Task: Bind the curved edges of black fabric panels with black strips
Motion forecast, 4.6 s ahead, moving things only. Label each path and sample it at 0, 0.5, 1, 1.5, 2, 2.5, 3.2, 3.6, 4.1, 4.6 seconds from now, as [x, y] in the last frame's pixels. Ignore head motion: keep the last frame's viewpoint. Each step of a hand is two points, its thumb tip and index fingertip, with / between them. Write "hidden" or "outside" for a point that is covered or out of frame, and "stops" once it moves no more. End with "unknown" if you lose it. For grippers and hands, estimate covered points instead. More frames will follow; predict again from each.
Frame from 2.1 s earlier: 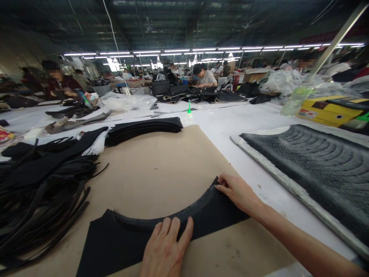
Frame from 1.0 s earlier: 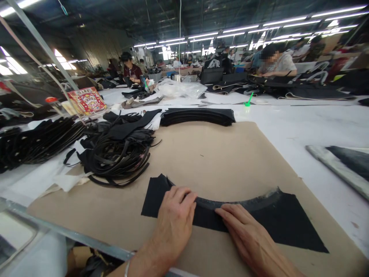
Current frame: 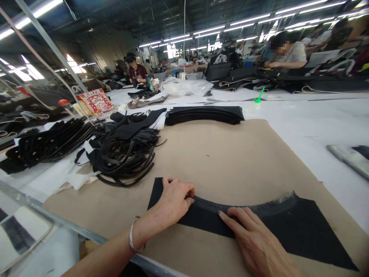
black curved fabric panel: [239, 223] [237, 225] [229, 221] [229, 221] [227, 222] [224, 220] stops
thin black binding strip: [217, 207] [223, 209] [228, 208] [227, 209] [223, 208] stops
left hand: [191, 199]/[192, 201] [188, 196]/[185, 191] [174, 186]/[175, 187] [173, 187]/[174, 184] [166, 178]/[167, 181] [165, 179]/[168, 181] [160, 181]/[169, 181] [158, 178]/[168, 174] [166, 182]/[169, 180] [164, 178]/[169, 182]
right hand: [243, 228]/[218, 214] [214, 224]/[194, 206] [217, 225]/[195, 207] [212, 224]/[192, 205] [191, 211]/[178, 195] [192, 211]/[178, 194] [190, 209]/[177, 194] [185, 198]/[176, 187] [174, 185]/[175, 182] [175, 187]/[172, 185]

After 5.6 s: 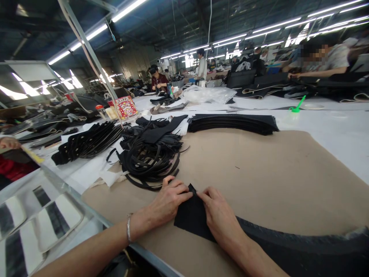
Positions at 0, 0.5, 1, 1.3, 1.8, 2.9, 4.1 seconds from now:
black curved fabric panel: [268, 250] [267, 248] [266, 248] [263, 248] [276, 251] [285, 250] [287, 255]
thin black binding strip: [265, 233] [264, 233] [263, 234] [260, 233] [274, 236] [282, 239] [287, 240]
left hand: [183, 197]/[196, 196] [181, 198]/[195, 194] [180, 199]/[194, 195] [179, 200]/[193, 196] [178, 193]/[191, 193] [197, 205]/[215, 205] [213, 216]/[227, 215]
right hand: [207, 200]/[195, 197] [206, 202]/[195, 191] [203, 201]/[191, 188] [198, 201]/[188, 184] [201, 205]/[195, 185] [220, 213]/[214, 212] [236, 224]/[228, 226]

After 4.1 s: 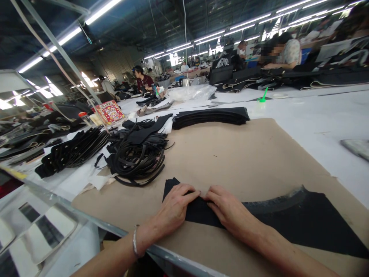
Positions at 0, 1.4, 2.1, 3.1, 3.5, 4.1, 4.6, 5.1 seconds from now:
black curved fabric panel: [245, 217] [242, 236] [231, 241] [230, 252] [240, 260] [237, 257] [236, 256] [239, 256]
left hand: [191, 199]/[203, 196] [196, 213]/[209, 206] [210, 227]/[220, 217] [220, 241]/[233, 231] [220, 249]/[237, 240] [228, 247]/[240, 237] [224, 243]/[240, 234] [238, 249]/[255, 245]
right hand: [209, 201]/[204, 205] [220, 219]/[215, 223] [226, 228]/[220, 231] [235, 238]/[228, 242] [250, 249]/[248, 258] [245, 244]/[238, 246] [250, 247]/[248, 251] [266, 260]/[264, 265]

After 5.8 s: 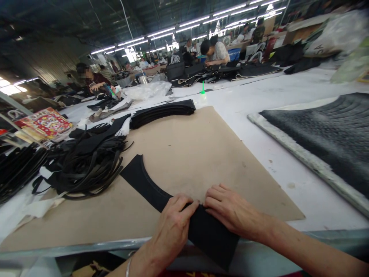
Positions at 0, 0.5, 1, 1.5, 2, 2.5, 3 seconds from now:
left hand: [190, 211]/[202, 203] [198, 213]/[208, 203] [207, 214]/[218, 214] [210, 216]/[223, 206] [210, 217]/[226, 207] [210, 218]/[232, 206] [212, 217]/[232, 205]
right hand: [208, 209]/[208, 212] [215, 211]/[216, 211] [223, 210]/[221, 212] [233, 211]/[231, 216] [243, 212]/[233, 215] [244, 210]/[234, 209] [253, 219]/[236, 213]

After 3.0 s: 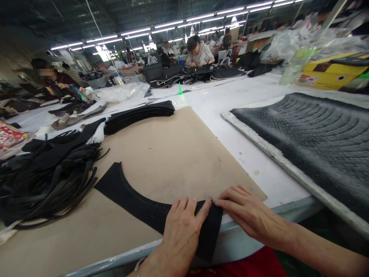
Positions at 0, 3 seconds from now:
left hand: [193, 214]/[210, 199] [282, 199]/[293, 196]

